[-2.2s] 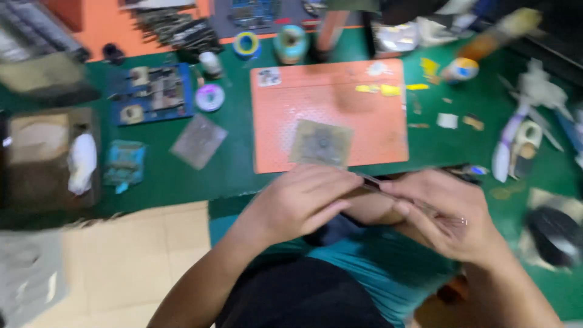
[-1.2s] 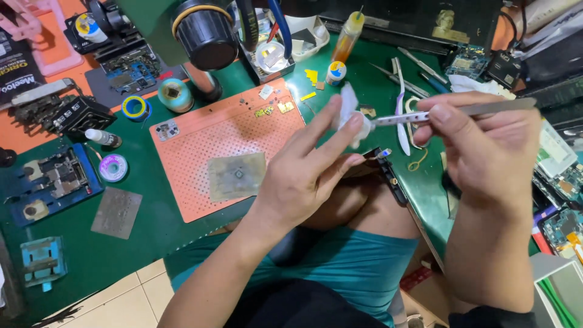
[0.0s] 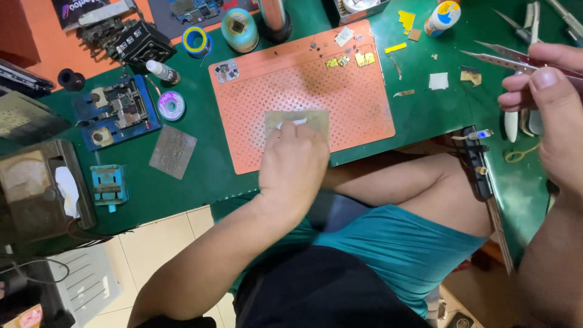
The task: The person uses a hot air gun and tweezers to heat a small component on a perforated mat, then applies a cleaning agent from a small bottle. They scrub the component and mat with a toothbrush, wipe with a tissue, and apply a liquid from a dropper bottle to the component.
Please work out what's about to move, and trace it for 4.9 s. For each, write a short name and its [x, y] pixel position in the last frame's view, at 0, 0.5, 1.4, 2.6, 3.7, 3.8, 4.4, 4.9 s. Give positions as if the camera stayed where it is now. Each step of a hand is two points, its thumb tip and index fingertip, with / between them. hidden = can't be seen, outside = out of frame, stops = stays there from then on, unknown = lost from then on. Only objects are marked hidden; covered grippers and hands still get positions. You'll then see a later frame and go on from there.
metal tweezers: [533, 67] [508, 79] [483, 75] stops
small piece of white tissue: [293, 123] [297, 118] [302, 120] [316, 126] [326, 126] [346, 119] [335, 133] [339, 133]
small black chip: hidden hidden hidden hidden [289, 119] [292, 124] [295, 134] [295, 134]
left hand: [298, 141]/[301, 141] [294, 142]/[302, 133] [301, 138]/[299, 134] [277, 139]/[276, 121] [276, 126]/[283, 92] [279, 131]/[288, 75] [284, 139]/[287, 54] [289, 141]/[282, 45]
right hand: [550, 64]/[536, 47] [480, 103]/[516, 52] [406, 116]/[435, 68] [291, 139]/[284, 125] [301, 135]/[297, 124] [310, 128]/[304, 118] [295, 157]/[295, 124] [289, 156]/[294, 128]

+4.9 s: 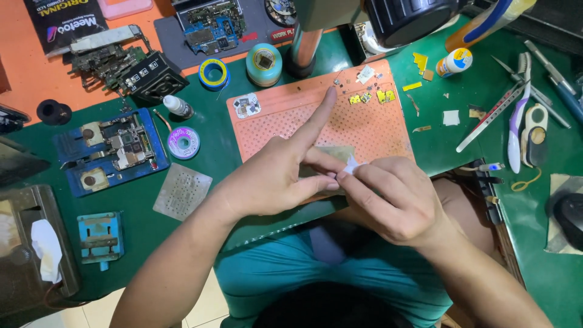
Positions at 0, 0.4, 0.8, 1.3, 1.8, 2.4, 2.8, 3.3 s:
small piece of white tissue: [352, 166] [367, 161] [365, 160] [372, 156] [365, 147] [369, 137] [362, 139] [361, 141]
small black chip: [333, 176] [347, 174] [339, 174] [350, 178] [341, 167] [331, 155] [326, 165] [345, 167]
left hand: [339, 188]/[332, 91] [348, 182]/[324, 87] [347, 187]/[327, 99] [348, 181]/[323, 103] [346, 172]/[326, 88] [328, 156]/[319, 89] [326, 162]/[338, 148] [342, 168]/[347, 146]
right hand: [335, 202]/[344, 174] [359, 188]/[358, 174] [354, 194]/[358, 173] [365, 182]/[368, 168] [377, 183]/[360, 162] [370, 160]/[368, 147] [361, 169]/[365, 144] [361, 169]/[359, 150]

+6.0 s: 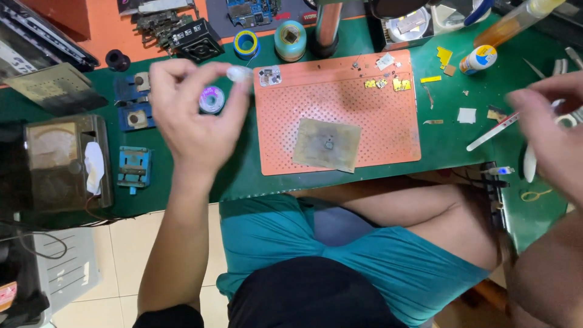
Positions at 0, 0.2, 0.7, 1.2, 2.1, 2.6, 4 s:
small dropper bottle: [240, 75] [370, 135] [388, 136] [371, 147] [364, 152] [362, 150] [413, 136]
left hand: [249, 79]/[237, 70] [357, 131]/[353, 109] [329, 140]/[325, 130] [325, 148]/[316, 117] [315, 113]/[307, 110] [319, 110]/[312, 109] [297, 84]/[265, 114]

